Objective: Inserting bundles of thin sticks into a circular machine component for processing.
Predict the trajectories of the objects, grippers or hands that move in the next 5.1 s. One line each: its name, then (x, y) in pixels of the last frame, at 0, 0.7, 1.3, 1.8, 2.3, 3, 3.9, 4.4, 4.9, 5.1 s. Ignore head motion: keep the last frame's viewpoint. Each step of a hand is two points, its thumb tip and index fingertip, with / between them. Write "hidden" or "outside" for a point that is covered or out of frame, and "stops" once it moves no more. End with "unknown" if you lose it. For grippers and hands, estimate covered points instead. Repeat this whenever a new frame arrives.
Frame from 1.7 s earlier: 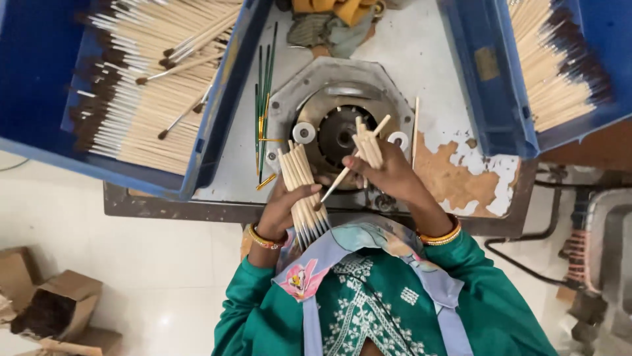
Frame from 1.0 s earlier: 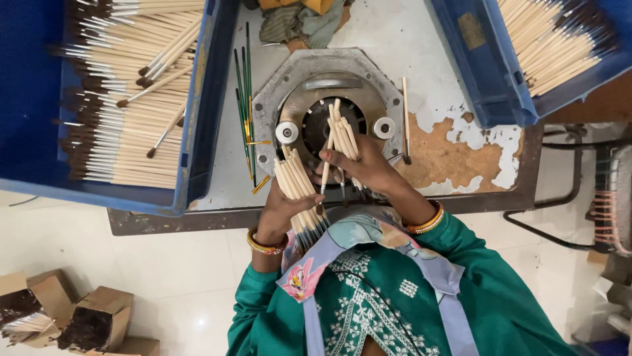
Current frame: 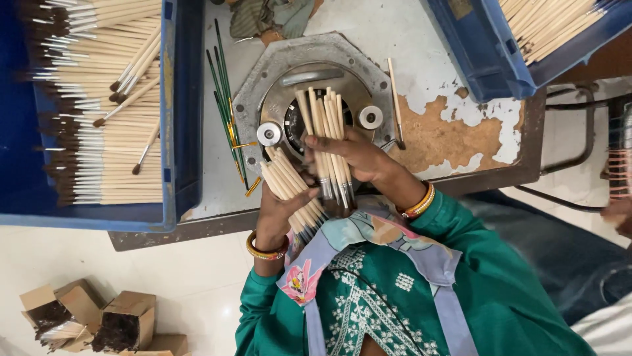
bundle of wooden paintbrushes: (292, 192) (276, 191) (314, 178) (285, 191) (291, 185) (292, 191) (289, 176) (279, 180) (279, 172) (260, 163)
small bunch of wooden paintbrushes: (327, 143) (540, 20) hidden hidden hidden hidden hidden hidden hidden hidden
small bunch of wooden paintbrushes: hidden hidden (348, 155) (343, 118) (343, 113) (344, 120) (350, 144) (338, 106) (313, 140) (345, 72)
left hand: (314, 195)/(302, 172) (283, 179)/(272, 166) (326, 179)/(316, 158) (289, 175)/(279, 156) (297, 177)/(286, 160) (291, 170)/(291, 157) (308, 169)/(296, 153) (280, 168)/(280, 157) (299, 175)/(281, 144) (275, 151)/(259, 122)
right hand: (314, 140)/(307, 141) (546, 20)/(537, 3) (348, 167)/(339, 153) (348, 126)/(341, 111) (336, 121)/(336, 113) (357, 121)/(356, 107) (364, 144)/(357, 133) (347, 117)/(347, 94) (317, 152)/(324, 142) (356, 90)/(341, 71)

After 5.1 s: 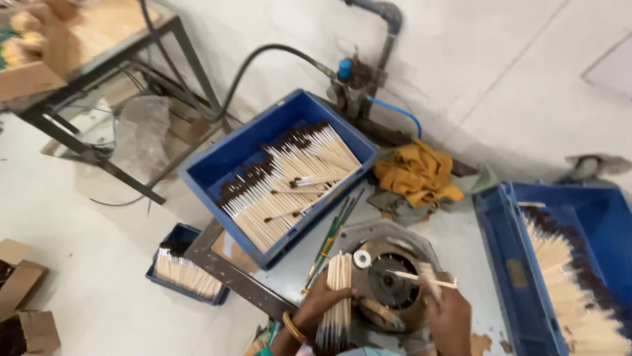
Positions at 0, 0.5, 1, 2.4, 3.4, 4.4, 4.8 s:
bundle of wooden paintbrushes: (337, 297) (332, 289) (356, 298) (334, 309) (338, 313) (347, 307) (336, 314)
small bunch of wooden paintbrushes: (427, 280) (391, 272) (385, 297) (396, 287) (407, 302) (377, 313) (395, 290)
left hand: (356, 295)/(351, 272) (342, 289)/(328, 279) (359, 320)/(363, 290) (349, 298)/(347, 295) (354, 313)/(355, 297) (360, 325)/(359, 300) (347, 308)/(345, 297)
right hand: (429, 294)/(424, 278) (393, 287)/(400, 273) (379, 307)/(381, 295) (404, 299)/(407, 279) (407, 306)/(400, 289) (370, 320)/(373, 309) (404, 303)/(406, 286)

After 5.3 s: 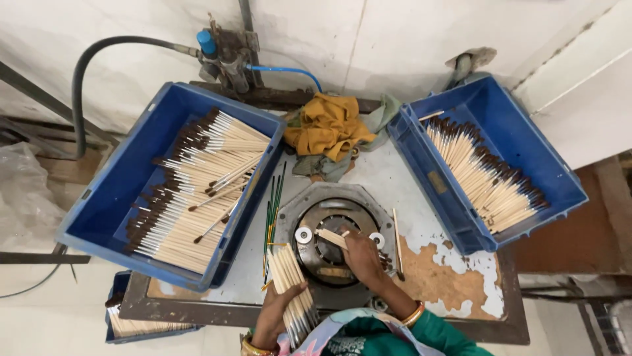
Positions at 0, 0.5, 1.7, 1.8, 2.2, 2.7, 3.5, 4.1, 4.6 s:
bundle of wooden paintbrushes: (291, 290) (290, 281) (291, 283) (293, 290) (293, 292) (302, 280) (292, 292) stops
small bunch of wooden paintbrushes: (336, 239) (353, 235) (339, 236) (336, 245) (335, 243) (334, 265) (336, 242) stops
left hand: (303, 285)/(299, 275) (305, 276)/(300, 268) (302, 277)/(297, 268) (299, 279)/(298, 270) (298, 280)/(294, 270) (318, 289)/(312, 271) (298, 284)/(296, 277) stops
right hand: (344, 244)/(343, 228) (359, 243)/(350, 229) (353, 247)/(352, 239) (349, 250)/(342, 231) (340, 250)/(342, 236) (326, 277)/(335, 266) (341, 248)/(340, 230) (352, 252)/(345, 230) (341, 251)/(342, 233)

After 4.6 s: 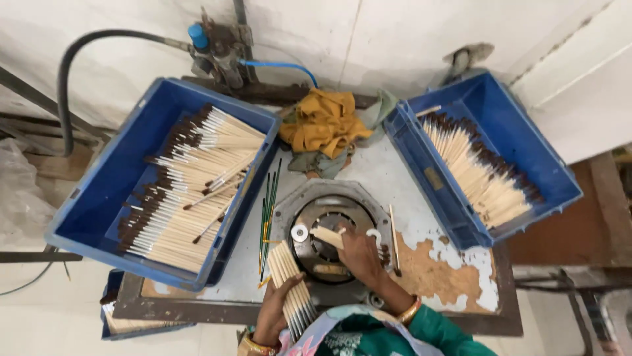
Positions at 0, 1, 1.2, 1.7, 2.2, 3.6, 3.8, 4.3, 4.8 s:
small bunch of wooden paintbrushes: (331, 237) (336, 242) (333, 237) (352, 245) (334, 239) (334, 239) (341, 247) (342, 243) (328, 242)
left hand: (296, 276)/(296, 270) (299, 279)/(297, 272) (297, 280)/(299, 274) (308, 280)/(302, 265) (301, 279)/(298, 270) (301, 286)/(300, 280) (308, 286)/(302, 274) (307, 283)/(304, 276) (298, 289)/(296, 275)
right hand: (340, 244)/(341, 226) (347, 248)/(344, 225) (340, 242)/(342, 225) (349, 257)/(347, 247) (343, 244)/(344, 229) (340, 243)/(341, 230) (335, 254)/(340, 236) (351, 250)/(348, 231) (338, 250)/(338, 227)

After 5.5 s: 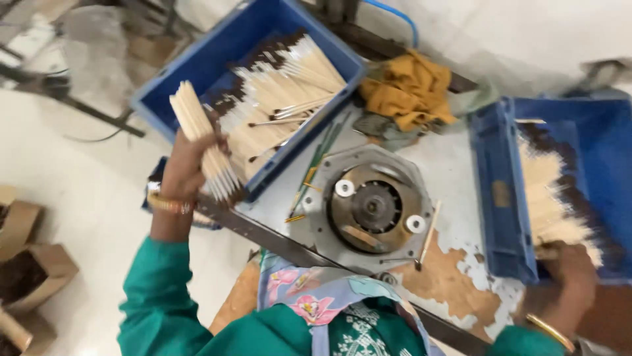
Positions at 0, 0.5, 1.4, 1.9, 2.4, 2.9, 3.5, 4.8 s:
bundle of wooden paintbrushes: (205, 143) (241, 172) (233, 146) (261, 141) (241, 137) (245, 131) (319, 263) (310, 268)
left hand: (219, 137)/(213, 116) (245, 159)/(259, 146) (257, 163)/(259, 155) (276, 140)/(275, 116) (255, 125)/(237, 113) (231, 98)/(228, 96) (333, 255)/(333, 240) (323, 259)/(322, 243)
right hand: (548, 260)/(551, 243) (536, 240)/(544, 225) (547, 245)/(551, 250) (534, 246)/(535, 257) (536, 252)/(537, 258) (538, 250)/(541, 253) (336, 250)/(342, 234) (386, 236)/(390, 234)

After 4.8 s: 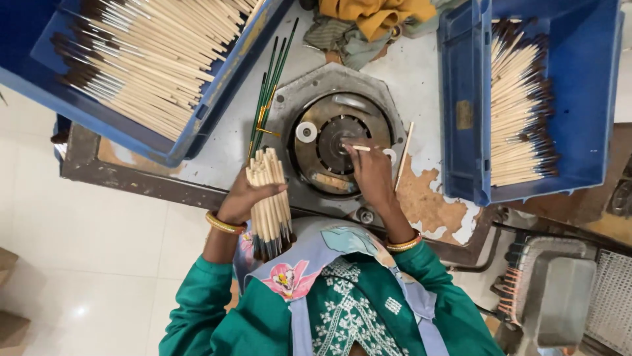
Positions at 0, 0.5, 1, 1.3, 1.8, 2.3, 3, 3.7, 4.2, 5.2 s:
bundle of wooden paintbrushes: (269, 201) (282, 193) (267, 203) (269, 200) (289, 196) (270, 195) (294, 199) (273, 203) (299, 196) (293, 199)
small bunch of wooden paintbrushes: (357, 148) (331, 180) (355, 150) (353, 148) (326, 185) (350, 146) (320, 192) (351, 151) (338, 183) (364, 170)
left hand: (282, 189)/(277, 169) (299, 202)/(294, 182) (274, 181)/(272, 159) (279, 187)/(273, 162) (307, 200)/(302, 176) (279, 182)/(275, 162) (310, 207)/(306, 180) (287, 189)/(281, 167) (314, 200)/(310, 174) (311, 201)/(303, 175)
right hand: (351, 150)/(354, 146) (351, 182)/(346, 169) (366, 156)/(369, 141) (355, 155)/(361, 147) (336, 186)/(328, 176) (356, 160)/(356, 144) (332, 203)/(327, 174) (353, 159)/(360, 146) (340, 194)/(337, 171) (347, 177)/(347, 158)

